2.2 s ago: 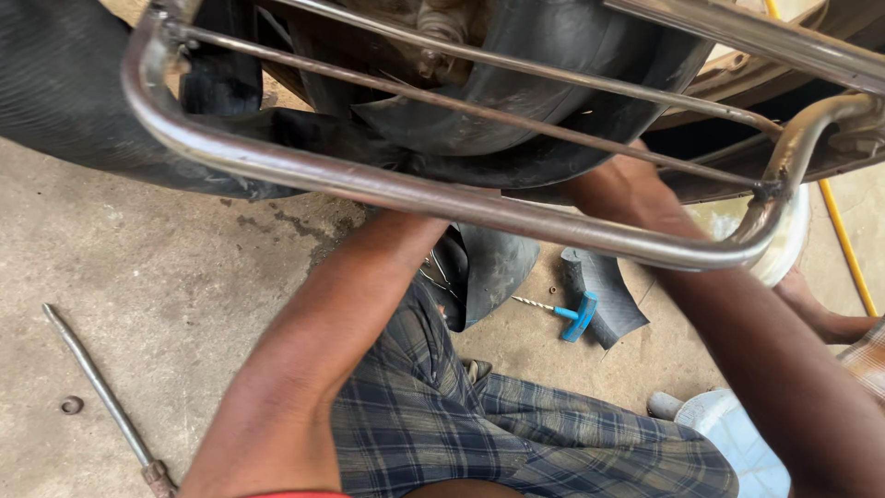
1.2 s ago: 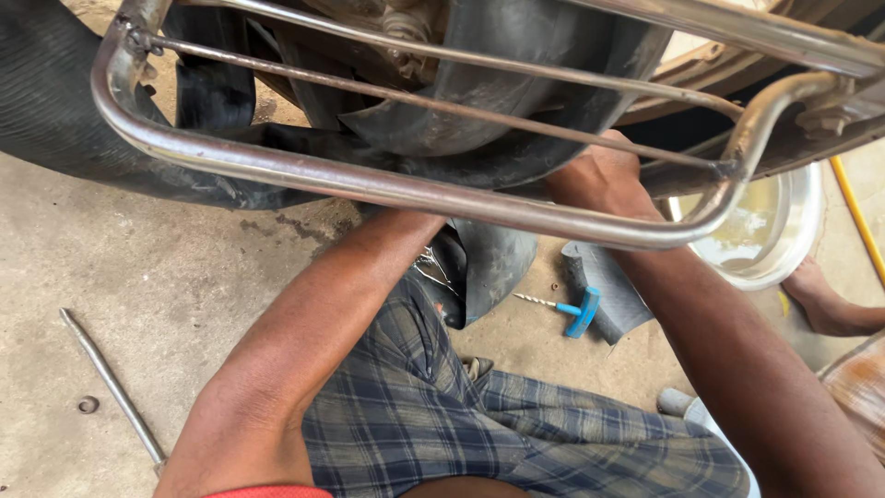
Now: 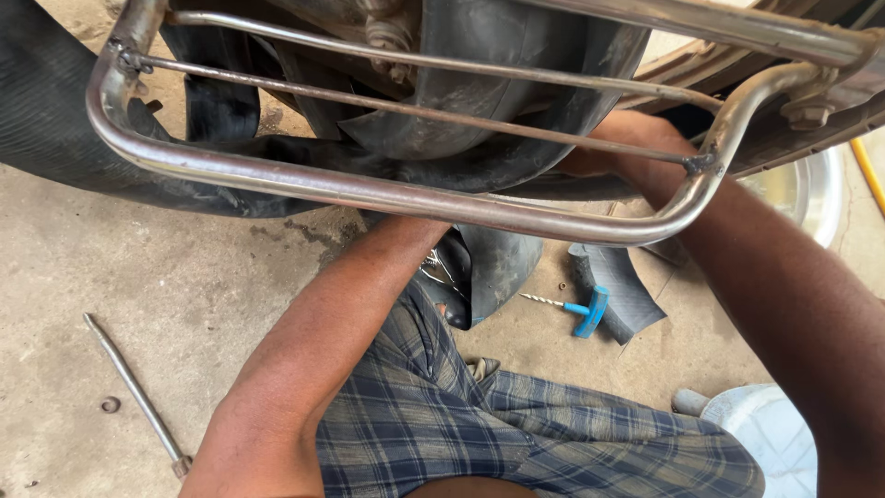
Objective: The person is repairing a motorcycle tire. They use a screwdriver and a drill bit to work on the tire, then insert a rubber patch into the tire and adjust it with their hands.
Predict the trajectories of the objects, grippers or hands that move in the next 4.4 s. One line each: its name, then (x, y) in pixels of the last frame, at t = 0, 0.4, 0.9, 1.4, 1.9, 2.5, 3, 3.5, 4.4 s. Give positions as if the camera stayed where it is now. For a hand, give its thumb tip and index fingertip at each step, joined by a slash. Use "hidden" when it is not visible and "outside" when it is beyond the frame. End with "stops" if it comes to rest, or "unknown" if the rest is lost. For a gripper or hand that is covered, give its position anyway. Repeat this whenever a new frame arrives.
black motorcycle rear tire: (761, 138) (765, 137) (762, 137) (792, 141) (806, 133) (788, 93) (770, 78) (743, 136) (715, 134)
left hand: (494, 190)/(480, 156) (492, 189)/(478, 154) (490, 189)/(476, 153) (492, 186)/(478, 146) (497, 176)/(485, 134) (533, 208)/(537, 160) (550, 200)/(561, 165) (558, 227)/(569, 191) (555, 213)/(550, 175)
right hand: (534, 152)/(534, 146) (547, 143)/(552, 151) (558, 160)/(568, 163) (618, 147)/(630, 163) (605, 156)/(620, 167) (586, 167)/(599, 169) (606, 149)/(609, 151) (600, 182)/(606, 178) (597, 168)/(600, 167)

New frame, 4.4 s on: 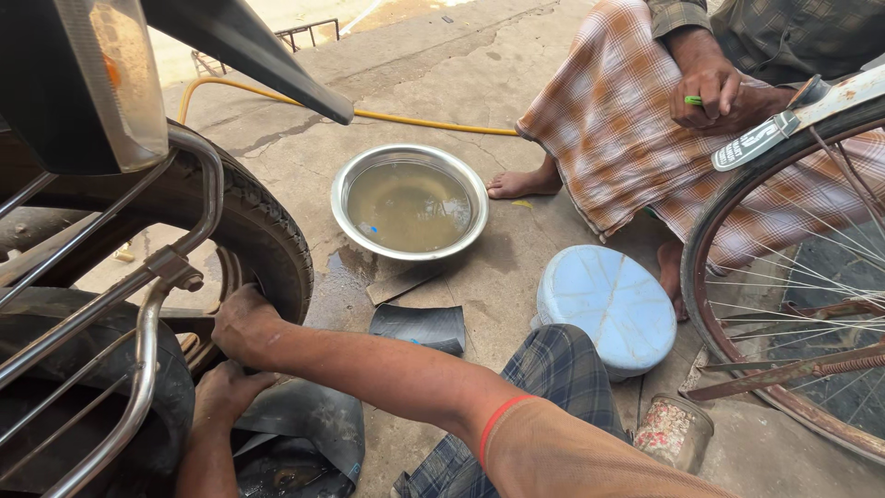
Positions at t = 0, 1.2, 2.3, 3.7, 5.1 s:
black motorcycle rear tire: (270, 249) (267, 245) (282, 238) (253, 260) (150, 226)
small flat screwdriver with reddish handle: hidden hidden hidden (208, 382) outside
left hand: (276, 378)/(247, 367) (274, 377)/(255, 363) (273, 360)/(255, 346) (276, 390)/(237, 368) (122, 455)/(73, 431)
right hand: (234, 344)/(239, 338) (245, 355)/(236, 346) (252, 363)/(250, 347) (266, 374)/(259, 364) (160, 409)/(145, 375)

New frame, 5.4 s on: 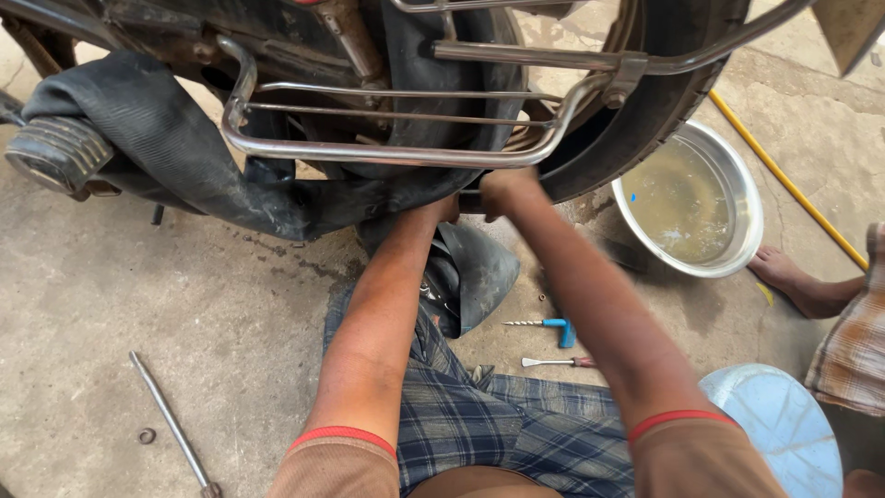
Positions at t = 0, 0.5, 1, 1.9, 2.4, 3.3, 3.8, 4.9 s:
black motorcycle rear tire: (650, 118) (657, 141) (557, 150) (649, 148) (670, 139) (678, 141) (673, 159) (696, 156)
left hand: (458, 220)/(459, 178) (458, 221)/(450, 181) (443, 215)/(430, 174) unknown
right hand: (494, 211)/(501, 190) (528, 189)/(535, 180) (474, 196)/(473, 186) (436, 211)/(437, 200) (521, 218)/(530, 199) (527, 215)/(536, 197) (456, 215)/(473, 196) (592, 187)/(593, 181)

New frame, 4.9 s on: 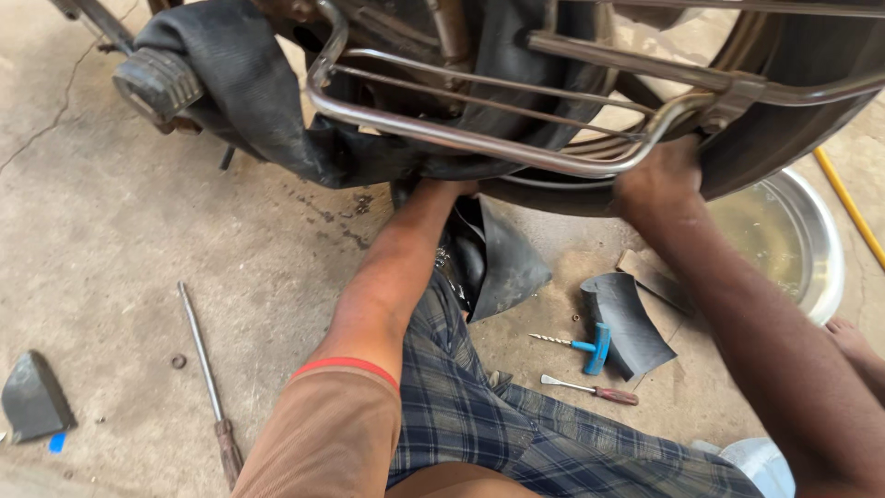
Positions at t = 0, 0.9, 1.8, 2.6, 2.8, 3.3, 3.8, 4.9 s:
black motorcycle rear tire: (761, 145) (689, 186) (749, 145) (730, 131) (738, 134) (743, 139) (736, 158) (720, 152)
right hand: (638, 179)/(641, 172) (507, 184)/(515, 155) (505, 213)/(523, 188) (532, 202)/(529, 204) (602, 197)/(609, 197) (508, 205)/(518, 180) (501, 191)/(503, 187) (520, 196)/(525, 178)

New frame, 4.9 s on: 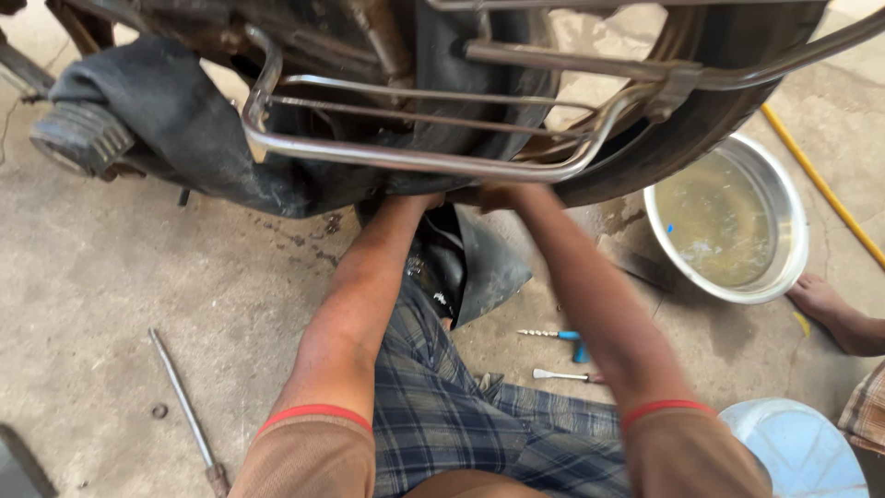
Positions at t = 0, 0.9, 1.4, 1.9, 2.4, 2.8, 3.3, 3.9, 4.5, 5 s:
black motorcycle rear tire: (691, 131) (709, 112) (692, 79) (672, 122) (645, 144) (611, 132) (682, 97) (713, 91) (610, 142) (527, 175)
left hand: (442, 194)/(443, 167) (493, 203)/(482, 182) (609, 172)/(589, 137) (559, 215)/(547, 175) (668, 168)/(675, 151) (569, 231)/(557, 198) (495, 199)/(485, 166) (493, 207)/(484, 175) (481, 207)/(469, 173) (472, 221)/(462, 193)
right hand: (491, 191)/(495, 172) (654, 218)/(633, 218) (658, 143)/(608, 123) (630, 148)/(604, 134) (636, 182)/(614, 166) (639, 169)/(612, 154) (548, 218)/(538, 214) (524, 191)/(532, 181) (516, 204)/(512, 182) (595, 325)/(595, 311)

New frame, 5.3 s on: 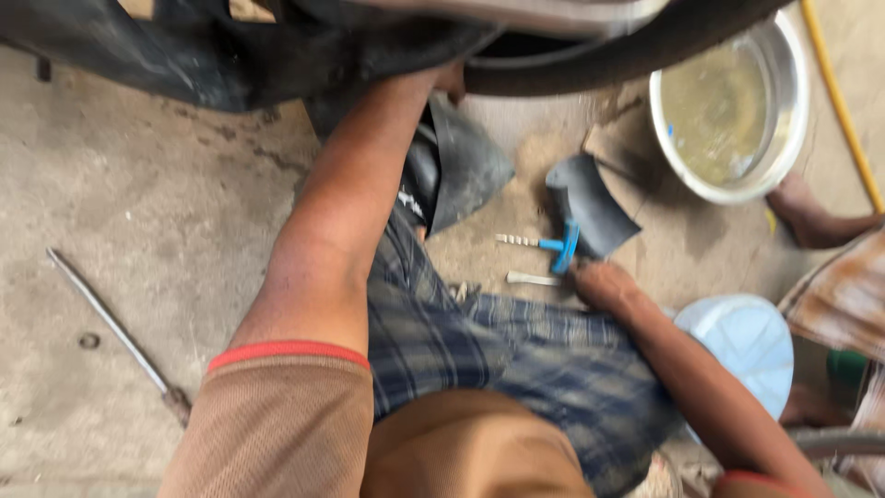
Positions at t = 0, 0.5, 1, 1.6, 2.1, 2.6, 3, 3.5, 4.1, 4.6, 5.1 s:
black motorcycle rear tire: (636, 53) outside (801, 33) (750, 33) (824, 3) (818, 4) (836, 11) outside (844, 0) stops
small flat screwdriver with reddish handle: (556, 281) (578, 19) hidden hidden hidden hidden hidden (564, 6) hidden hidden hidden
left hand: (455, 101)/(449, 61) (464, 93)/(462, 61) (464, 98)/(467, 74) (464, 93)/(468, 75) (460, 80)/(465, 67) (465, 77)/(469, 68) (464, 78)/(468, 67) (464, 81)/(467, 71) (470, 80)/(472, 66) stops
right hand: (573, 291)/(573, 269) (614, 65)/(629, 74) (578, 38)/(587, 35) (554, 24)/(554, 30) (558, 28)/(559, 24) (552, 9)/(549, 16) (584, 49)/(598, 67) (574, 47)/(595, 53) (572, 16)/(573, 16) (566, 13)/(566, 9) (553, 17)/(552, 10)

